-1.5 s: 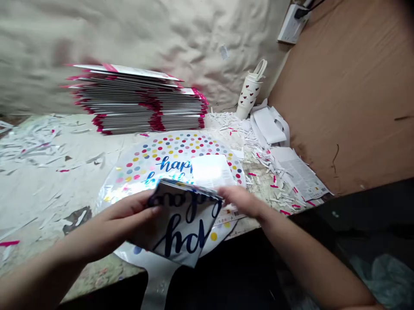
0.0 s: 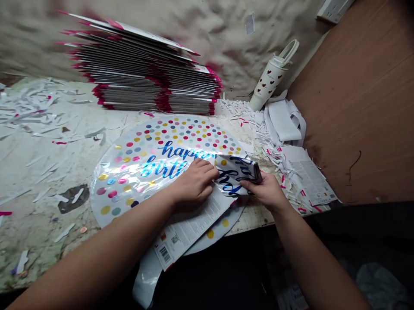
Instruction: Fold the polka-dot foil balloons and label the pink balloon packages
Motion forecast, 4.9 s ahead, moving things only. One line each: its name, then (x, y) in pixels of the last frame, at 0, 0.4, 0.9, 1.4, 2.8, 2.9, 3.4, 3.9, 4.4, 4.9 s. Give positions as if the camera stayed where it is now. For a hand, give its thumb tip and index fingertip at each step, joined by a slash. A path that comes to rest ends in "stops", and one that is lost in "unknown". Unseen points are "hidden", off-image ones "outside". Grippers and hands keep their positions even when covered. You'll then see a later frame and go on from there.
polka-dot foil birthday balloon: (235, 175) (233, 182) (235, 179) (231, 179) (204, 160) (207, 164) hidden hidden hidden hidden
white and pink balloon package: (191, 222) (190, 230) (192, 231) (194, 230) (208, 150) (211, 151) (211, 218) (214, 221) (204, 200) (196, 203)
left hand: (210, 185)/(215, 183) (216, 195)/(218, 197) stops
right hand: (239, 183)/(240, 180) (240, 192)/(236, 183) (231, 171)/(234, 174) (226, 180)/(231, 177) (219, 186)/(222, 153) (218, 186)/(222, 154) (225, 162)/(221, 164) (208, 196)/(200, 200) (261, 163)/(261, 171) (222, 205)/(205, 198)

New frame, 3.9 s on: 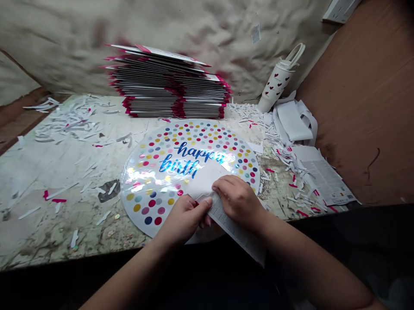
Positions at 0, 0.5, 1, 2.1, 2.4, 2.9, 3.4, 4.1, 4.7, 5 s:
white and pink balloon package: (228, 209) (218, 192) (211, 191) (210, 179) (205, 175) (205, 170) (228, 171) (173, 52) (174, 56) (174, 56)
polka-dot foil birthday balloon: (189, 171) (189, 171) (189, 171) (189, 171) (189, 171) (189, 171) (189, 171) (189, 171) (58, 178) (160, 173)
left hand: (215, 200)/(211, 224) (205, 196)/(203, 215) (188, 200)/(196, 187) (186, 207)/(180, 214) (200, 198)/(199, 202) (198, 197)/(201, 204) (194, 185)/(194, 163) (181, 56)/(183, 50) (139, 193)/(148, 171) (217, 185)/(220, 168)
right hand: (221, 188)/(214, 192) (270, 159)/(271, 167) (234, 196)/(219, 189) (224, 207)/(213, 196) (222, 207)/(212, 197) (211, 201)/(201, 195) (238, 170)/(232, 154) (255, 162)/(252, 155) (231, 182)/(226, 175) (204, 244)/(187, 215)

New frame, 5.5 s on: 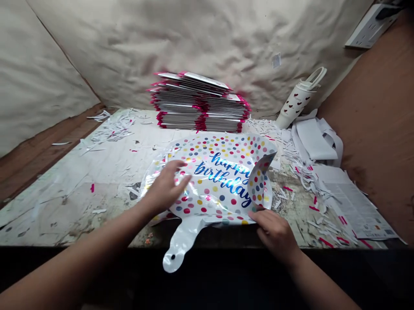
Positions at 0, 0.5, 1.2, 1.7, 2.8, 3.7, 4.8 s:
polka-dot foil birthday balloon: (217, 179) (219, 180) (229, 179) (243, 181) (227, 207) (228, 193) (224, 170)
polka-dot foil birthday balloon: (152, 181) (152, 181) (165, 203) hidden (191, 202) stops
left hand: (192, 177)/(190, 170) (177, 210)/(173, 217) (191, 247)/(200, 255) unknown
right hand: (263, 224)/(247, 215) (260, 216)/(251, 209) (265, 206)/(266, 209) (294, 209)/(280, 198) (275, 245)/(259, 236) (284, 204)/(276, 203) (294, 197)/(300, 185)

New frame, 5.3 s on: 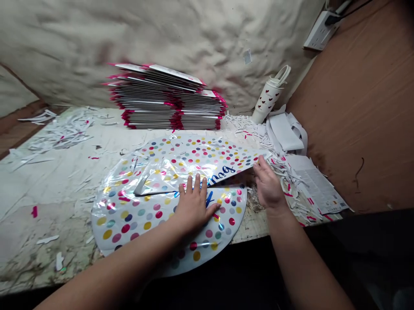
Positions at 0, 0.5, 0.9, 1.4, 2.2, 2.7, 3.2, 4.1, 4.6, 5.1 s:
polka-dot foil birthday balloon: (194, 168) (175, 172) (176, 171) (198, 153) (197, 193) (187, 190) (187, 193) (212, 215) (204, 185) (214, 180)
left hand: (220, 204)/(206, 180) (191, 223)/(192, 221) (137, 188)/(141, 190) (146, 183)/(146, 171) (198, 197)/(204, 180) (199, 229)/(198, 200) (199, 231)/(197, 202) (188, 217)/(197, 213) (196, 189)/(189, 198) (208, 187)/(205, 186)
right hand: (254, 163)/(260, 152) (166, 201)/(145, 185) (158, 193)/(160, 189) (224, 172)/(213, 164) (229, 188)/(234, 200) (222, 180)/(223, 177) (220, 200)/(210, 185) (221, 213)/(214, 211) (200, 192)/(203, 174) (235, 180)/(240, 158)

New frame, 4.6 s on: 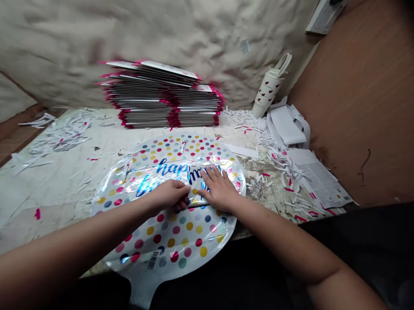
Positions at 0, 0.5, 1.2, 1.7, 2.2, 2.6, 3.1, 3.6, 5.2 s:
polka-dot foil birthday balloon: (203, 183) (213, 178) (214, 154) (207, 176) (264, 166) (260, 171) (249, 180) (250, 195) (218, 175)
white and pink balloon package: hidden hidden (341, 168) (239, 198) (241, 199) (214, 225) (209, 235) (212, 239) (228, 164)
left hand: (195, 188)/(188, 197) (207, 186)/(204, 184) (211, 167)/(213, 159) (198, 180)/(201, 178) (235, 195)/(237, 187) (199, 245)/(204, 252) (223, 204)/(226, 201) (229, 206)/(227, 206) (220, 188)/(208, 154)
right hand: (199, 190)/(202, 172) (234, 177)/(239, 154) (352, 192)/(346, 177) (244, 176)/(243, 161) (264, 171)/(261, 165) (262, 176)/(259, 171) (254, 182)/(254, 181) (253, 199)/(248, 193) (237, 185)/(234, 165)

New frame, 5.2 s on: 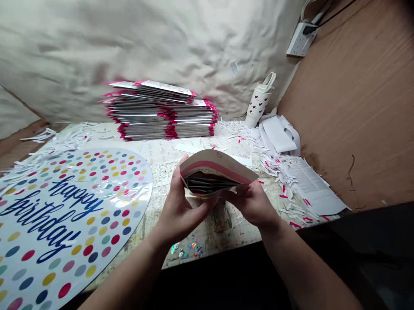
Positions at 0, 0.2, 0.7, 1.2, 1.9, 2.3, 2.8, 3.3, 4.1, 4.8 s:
white and pink balloon package: (217, 172) (216, 174) (222, 222) (227, 231) (222, 236) (208, 215) (197, 226) (198, 220) (198, 231) (213, 217)
left hand: (210, 195)/(199, 164) (205, 192)/(182, 156) (205, 206)/(201, 216) (209, 210)/(208, 224) (207, 218)/(207, 233) (202, 232)/(203, 226) (186, 283)/(200, 265) (191, 245)/(187, 232) (182, 255)/(182, 256) (184, 247)/(189, 232)
right hand: (225, 192)/(223, 173) (223, 194)/(225, 169) (220, 189)/(216, 191) (215, 204)/(212, 207) (218, 209)/(215, 213) (224, 247)/(220, 208) (220, 274)/(213, 263) (213, 259)/(202, 246) (212, 283)/(196, 274) (239, 229)/(244, 215)

